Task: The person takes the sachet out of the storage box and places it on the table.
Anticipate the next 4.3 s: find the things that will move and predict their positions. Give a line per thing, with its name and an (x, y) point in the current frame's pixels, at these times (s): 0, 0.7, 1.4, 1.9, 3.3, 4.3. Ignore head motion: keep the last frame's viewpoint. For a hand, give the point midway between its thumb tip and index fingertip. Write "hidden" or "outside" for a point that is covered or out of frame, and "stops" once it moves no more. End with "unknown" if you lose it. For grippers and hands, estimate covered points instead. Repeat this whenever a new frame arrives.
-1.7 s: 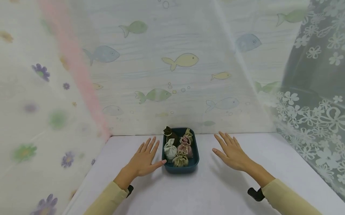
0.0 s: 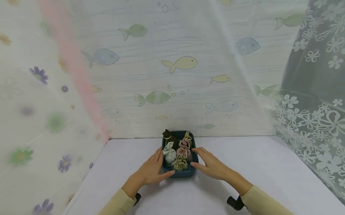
khaki drawstring sachet: (180, 164) (180, 164) (180, 163) (181, 161) (204, 150) (225, 142)
right hand: (190, 155) (179, 160) (177, 161) (179, 158) (203, 147) (224, 138)

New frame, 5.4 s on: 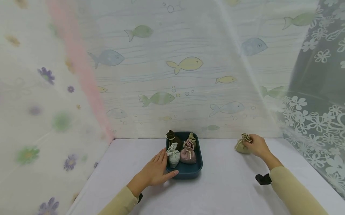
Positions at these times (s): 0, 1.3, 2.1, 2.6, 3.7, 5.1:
right hand: (244, 141) (247, 148) (230, 151) (221, 151) (207, 151) (192, 148)

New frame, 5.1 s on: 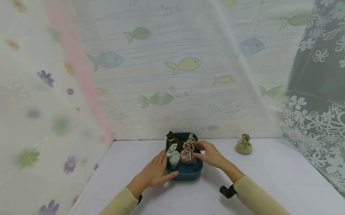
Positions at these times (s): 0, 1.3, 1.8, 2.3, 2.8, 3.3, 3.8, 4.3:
pink drawstring sachet: (188, 155) (187, 155) (187, 156) (187, 156) (191, 150) (196, 148) (207, 145) (214, 144)
right hand: (192, 149) (186, 153) (186, 155) (187, 152) (191, 147) (196, 145) (206, 141) (213, 140)

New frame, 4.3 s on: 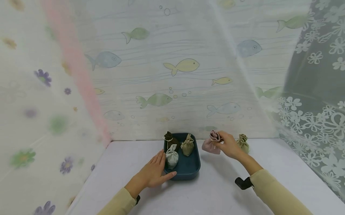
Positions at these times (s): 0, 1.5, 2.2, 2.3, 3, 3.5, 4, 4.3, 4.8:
right hand: (211, 140) (214, 141) (217, 140) (217, 140) (216, 143) (204, 148) (191, 153) (185, 154) (177, 154)

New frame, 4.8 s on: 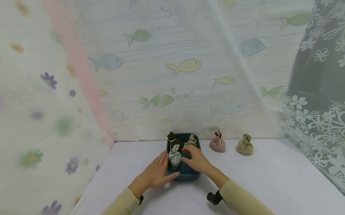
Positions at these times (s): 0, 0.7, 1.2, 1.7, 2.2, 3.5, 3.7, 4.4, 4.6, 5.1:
white drawstring sachet: (175, 157) (174, 157) (175, 158) (176, 158) (177, 155) (216, 147) (223, 148) (240, 153) stops
right hand: (180, 154) (174, 154) (176, 157) (176, 157) (179, 153) (218, 145) (225, 147) (241, 151) stops

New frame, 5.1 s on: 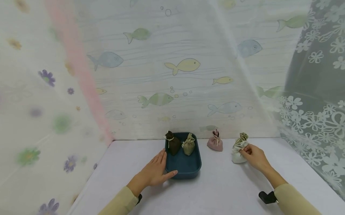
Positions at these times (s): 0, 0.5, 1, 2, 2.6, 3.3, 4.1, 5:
right hand: (240, 152) (241, 153) (234, 152) (202, 145) (192, 140) (188, 141) (190, 142) (193, 136)

